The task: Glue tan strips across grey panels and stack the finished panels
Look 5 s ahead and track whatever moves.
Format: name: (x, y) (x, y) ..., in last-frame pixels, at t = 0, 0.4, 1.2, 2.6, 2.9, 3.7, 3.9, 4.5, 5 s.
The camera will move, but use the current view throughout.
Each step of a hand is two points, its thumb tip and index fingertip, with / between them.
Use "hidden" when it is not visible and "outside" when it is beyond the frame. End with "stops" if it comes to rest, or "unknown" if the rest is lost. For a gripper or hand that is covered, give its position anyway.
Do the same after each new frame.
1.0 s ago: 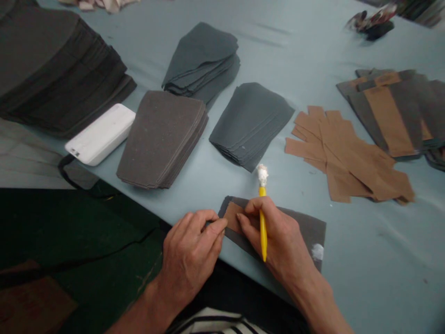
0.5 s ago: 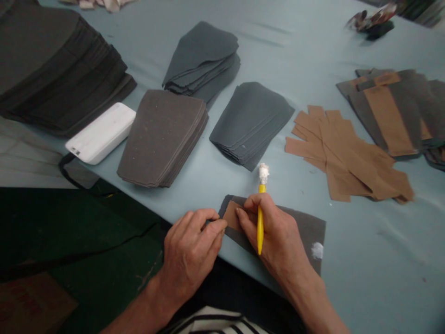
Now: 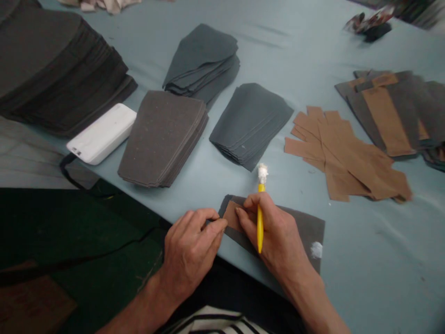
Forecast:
yellow-handled glue brush: (261, 208) (261, 207) (261, 207) (260, 207) (261, 208) (267, 216) (286, 227) (292, 227) (289, 226)
tan strip: (233, 216) (233, 216) (233, 216) (235, 219) (233, 219) (239, 219) (250, 223) (255, 223) (254, 223)
left hand: (219, 225)/(225, 224) (220, 225)/(226, 223) (219, 219)/(226, 214) (221, 215)/(232, 207) (221, 215)/(234, 205) (227, 216)/(232, 207) (227, 216)/(232, 207) (227, 223)/(232, 206) (228, 223)/(232, 205)
right hand: (243, 211)/(246, 213) (244, 211)/(247, 212) (243, 211)/(247, 212) (241, 210)/(246, 211) (242, 212)/(247, 213) (249, 222)/(252, 220) (263, 229)/(269, 229) (273, 229)/(276, 230) (271, 228)/(276, 229)

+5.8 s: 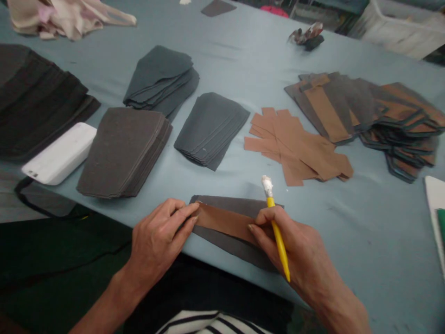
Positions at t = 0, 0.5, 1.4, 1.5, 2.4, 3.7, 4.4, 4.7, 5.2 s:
yellow-handled glue brush: (275, 226) (301, 221) (299, 220) (300, 220) (291, 212) (272, 220) stops
right hand: (256, 225)/(260, 229) (283, 221)/(288, 226) (284, 220)/(285, 228) (283, 220)/(285, 228) (266, 209)/(270, 215) (254, 222)/(254, 224) stops

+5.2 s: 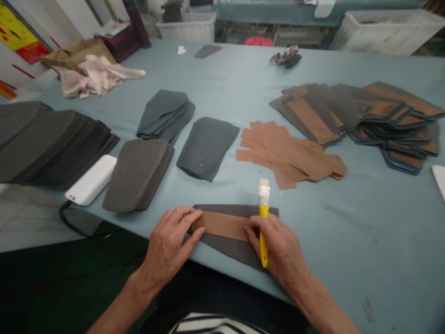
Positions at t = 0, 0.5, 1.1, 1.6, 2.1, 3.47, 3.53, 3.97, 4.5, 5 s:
yellow-handled glue brush: (264, 222) (264, 222) (266, 223) (267, 224) (267, 223) (269, 224) (271, 226) (305, 227) (249, 220) (291, 212)
left hand: (198, 227)/(200, 213) (199, 225)/(201, 211) (198, 222)/(200, 212) (197, 220)/(200, 212) (196, 219)/(200, 213) (196, 219)/(200, 213) (197, 219)/(200, 213) (173, 218)/(179, 213) (223, 251)/(231, 247) (177, 231)/(184, 226)
right hand: (251, 225)/(250, 229) (252, 226)/(250, 230) (252, 226)/(251, 230) (253, 226)/(251, 231) (254, 226)/(252, 231) (255, 228)/(253, 233) (257, 229)/(254, 233) (273, 236)/(277, 238) (253, 235)/(248, 231) (273, 218)/(266, 211)

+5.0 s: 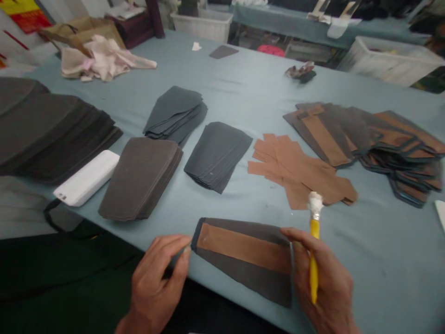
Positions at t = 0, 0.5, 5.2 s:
yellow-handled glue brush: (314, 243) (261, 228) (377, 182)
grey fabric panel: (245, 255) (239, 248) (314, 173)
tan strip: (243, 248) (235, 243) (311, 172)
left hand: (186, 249)/(194, 244) (190, 283)/(189, 280) unknown
right hand: (292, 246)/(285, 236) (252, 233)/(242, 223) (356, 178)/(355, 189)

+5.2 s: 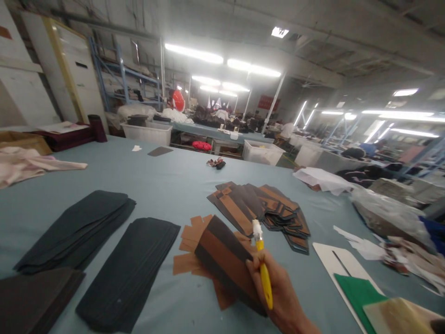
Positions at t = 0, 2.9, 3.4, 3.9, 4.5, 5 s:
yellow-handled glue brush: (263, 263) (248, 201) (275, 222) (271, 229) (274, 232) (274, 233)
grey fabric panel: (228, 263) (240, 202) (247, 214) stops
tan strip: (227, 261) hidden (246, 216) stops
right hand: (251, 262)/(254, 274) (237, 205)/(242, 201) (261, 223)/(267, 219) (258, 227)/(263, 225) (260, 228)/(264, 229) (262, 230)/(266, 231)

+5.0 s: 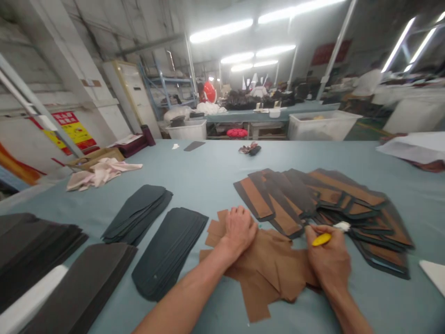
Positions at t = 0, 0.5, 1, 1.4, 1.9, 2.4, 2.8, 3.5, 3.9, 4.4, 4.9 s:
yellow-handled glue brush: (330, 235) (329, 234) (326, 233) (320, 230) (311, 231) (292, 211) (289, 199) (270, 191) (261, 195) (279, 191) (279, 202)
grey fabric panel: (282, 213) (282, 213) (282, 213) (282, 213) (268, 208) (263, 207) (263, 197) (248, 187) (241, 195) stops
tan strip: (282, 215) (282, 215) (282, 215) (282, 215) (268, 208) (262, 208) (263, 197) (247, 187) (241, 195) stops
grey panel with tan stripe: (254, 198) (253, 194) (237, 194) (235, 195) (234, 196) (234, 197) (234, 194) (229, 190) stops
left hand: (256, 224)/(251, 215) (269, 216)/(265, 206) (246, 216)/(244, 207) (241, 217)/(239, 209) (242, 218)/(239, 209) (242, 218)/(240, 210) (244, 216)/(241, 208) (242, 214)/(240, 206) (233, 209)/(230, 202) (233, 209)/(229, 201) (240, 210)/(234, 200)
right hand: (309, 228)/(316, 229) (309, 226)/(314, 228) (308, 226)/(313, 229) (302, 227)/(308, 227) (292, 227)/(299, 229) (276, 211)/(283, 210) (274, 200)/(281, 197) (256, 190)/(263, 187) (249, 198)/(256, 194) (265, 200)/(271, 195) (272, 214)/(274, 204)

